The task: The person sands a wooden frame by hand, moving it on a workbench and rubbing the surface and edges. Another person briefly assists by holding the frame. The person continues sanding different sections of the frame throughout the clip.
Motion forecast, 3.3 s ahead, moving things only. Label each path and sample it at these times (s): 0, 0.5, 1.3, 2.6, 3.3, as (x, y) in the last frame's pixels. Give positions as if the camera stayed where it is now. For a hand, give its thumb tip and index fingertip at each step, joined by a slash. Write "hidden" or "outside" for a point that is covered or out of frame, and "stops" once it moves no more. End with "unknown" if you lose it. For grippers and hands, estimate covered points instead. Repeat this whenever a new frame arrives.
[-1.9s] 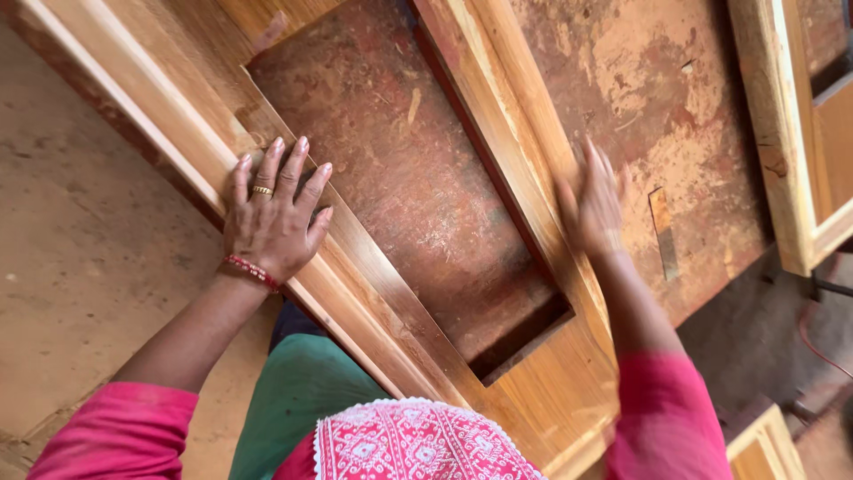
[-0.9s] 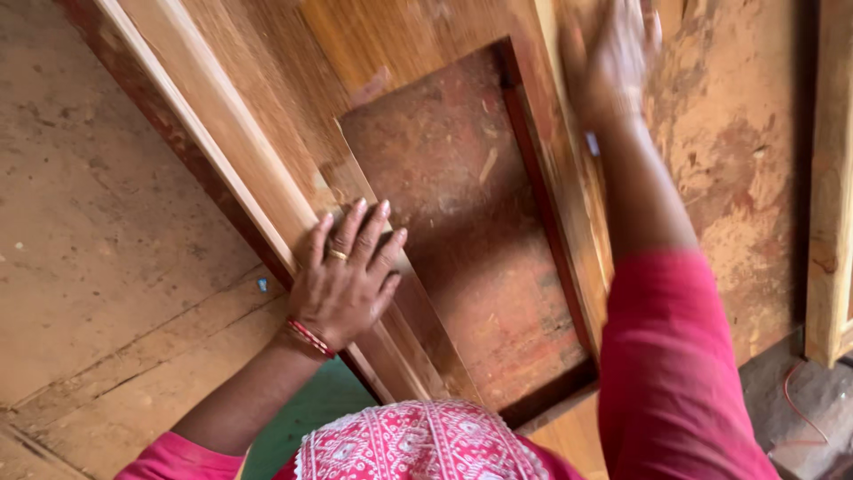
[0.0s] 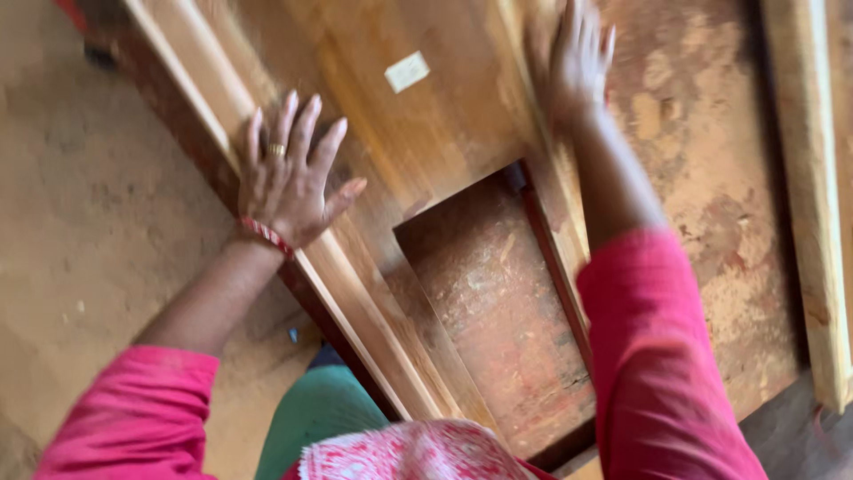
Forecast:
wooden door frame with rectangular openings: (446, 193) (434, 170) (441, 180) (382, 76) (361, 28)
left hand: (364, 179)/(339, 115) (360, 175)/(331, 111) (349, 169)/(322, 108) (295, 51)/outside (295, 33)/outside
right hand: (543, 57)/(578, 17) (530, 43)/(567, 2) (522, 39)/outside outside outside

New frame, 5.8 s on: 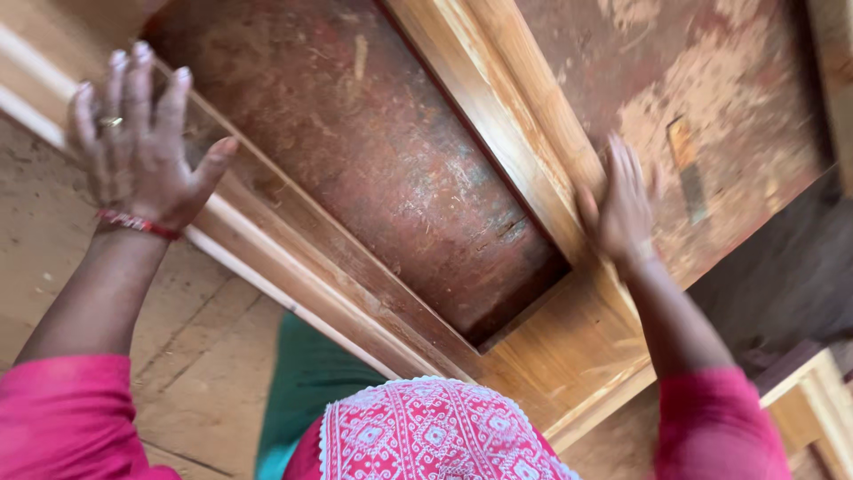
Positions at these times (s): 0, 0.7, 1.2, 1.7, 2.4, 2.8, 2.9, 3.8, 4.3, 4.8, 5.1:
wooden door frame with rectangular openings: (367, 167) (343, 134) (333, 139) (329, 127) (251, 24) (250, 30) (256, 25) (377, 201) (433, 229) (435, 225) (411, 216)
small piece of sandpaper: (604, 193) (582, 139) (569, 158) hidden hidden hidden hidden hidden (633, 241) (668, 295) hidden
left hand: (234, 142)/(184, 77) (237, 140)/(199, 83) (238, 141)/(200, 81) (237, 147)/(199, 86) (233, 143)/(187, 76) (236, 148)/(201, 82) (240, 146)/(200, 80) (293, 207)/(272, 155) (378, 278)/(353, 225) stops
right hand: (572, 178)/(607, 131) (562, 127)/(593, 75) (532, 126)/(574, 66) outside outside outside outside unknown

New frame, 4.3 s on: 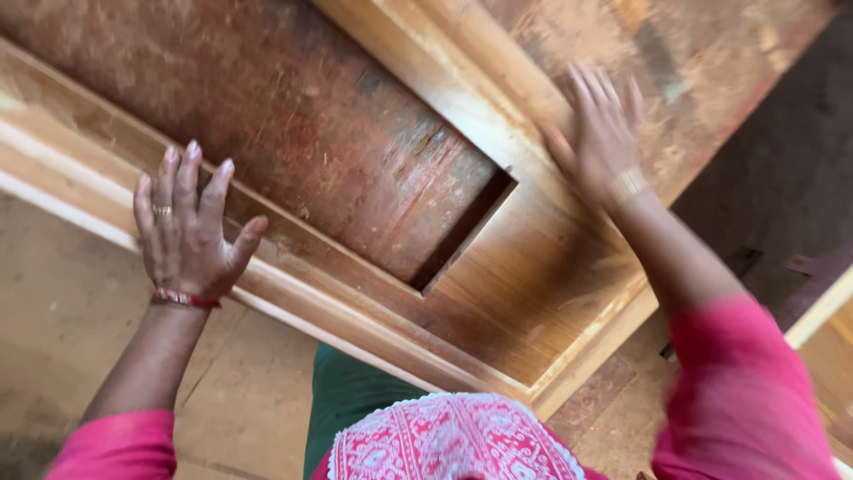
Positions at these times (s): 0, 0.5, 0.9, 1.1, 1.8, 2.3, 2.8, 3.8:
wooden door frame with rectangular openings: (327, 153) (333, 150) (294, 141) (325, 165) (313, 152) (274, 143) (264, 115) (199, 92)
small piece of sandpaper: (576, 123) (636, 181) hidden hidden hidden hidden hidden hidden
left hand: (266, 217)/(226, 161) (270, 218)/(232, 165) (269, 218)/(232, 165) (269, 215)/(238, 167) (267, 217)/(236, 171) (269, 224)/(231, 178) (278, 227)/(246, 180) (258, 219)/(231, 180)
right hand: (548, 133)/(579, 73) (598, 181)/(634, 129) outside (487, 82)/(505, 10) (511, 99)/(542, 32) outside outside outside

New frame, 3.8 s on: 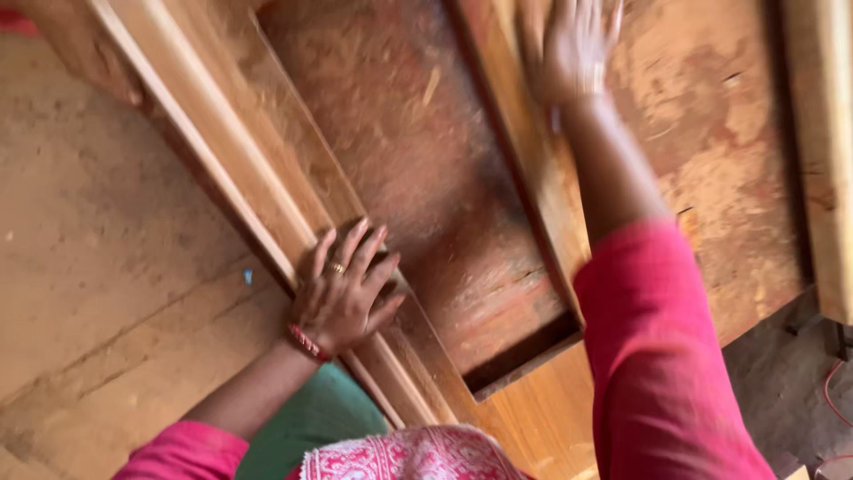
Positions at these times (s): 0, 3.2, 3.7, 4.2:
wooden door frame with rectangular openings: (407, 180) (489, 307) (503, 328) (497, 337)
left hand: (402, 292)/(395, 253) (421, 323)/(400, 276) (458, 394)/(453, 360) (464, 406)/(461, 372)
right hand: (537, 49)/(580, 9) (646, 369)/(680, 344) (641, 327)/(665, 293) (619, 281)/(639, 258)

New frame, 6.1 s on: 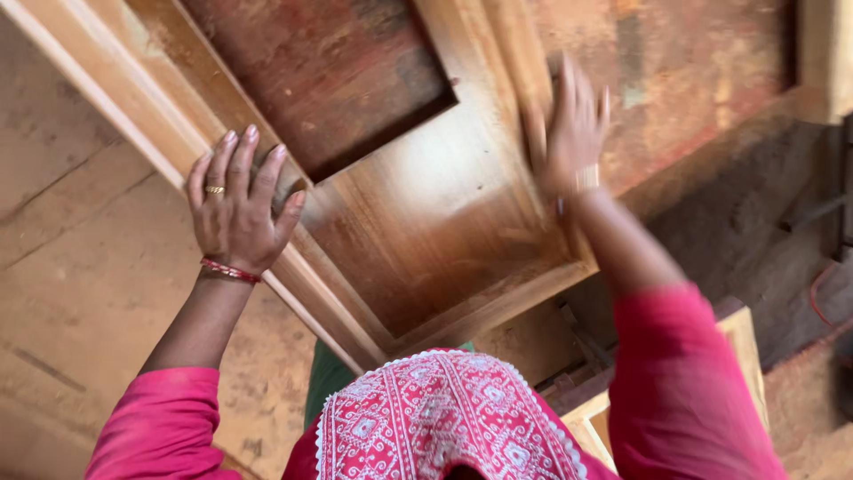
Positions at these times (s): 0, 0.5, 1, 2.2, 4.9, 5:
wooden door frame with rectangular openings: (360, 133) (367, 136) (365, 123) (356, 118) (400, 181) (392, 178)
small piece of sandpaper: (554, 100) (567, 187) hidden hidden hidden hidden
right hand: (532, 100)/(572, 51) (545, 174)/(576, 130) outside outside (543, 130)/(575, 81) (510, 17)/outside

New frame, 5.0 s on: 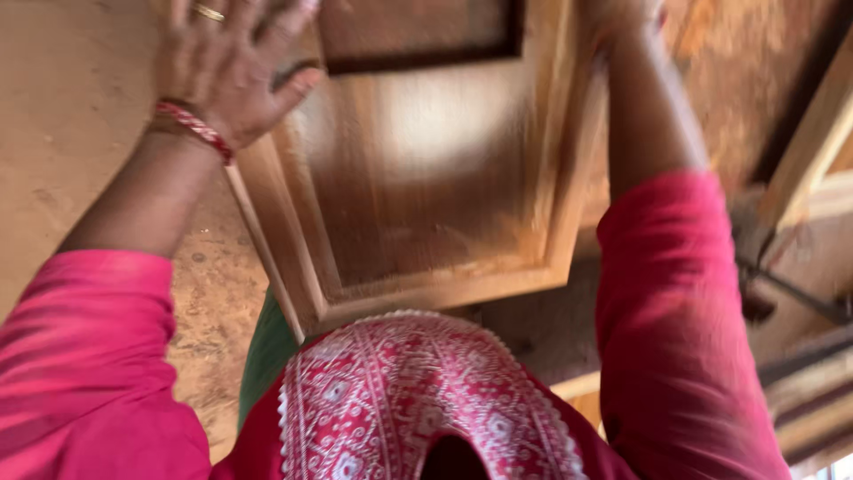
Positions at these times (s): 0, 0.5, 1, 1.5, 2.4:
wooden door frame with rectangular openings: (420, 107) (419, 93) (413, 71) (409, 11) outside
left hand: (318, 69)/outside (317, 65)/outside (323, 68)/outside (325, 86)/(315, 6) (315, 69)/outside
right hand: outside (565, 168)/(613, 133) outside outside outside

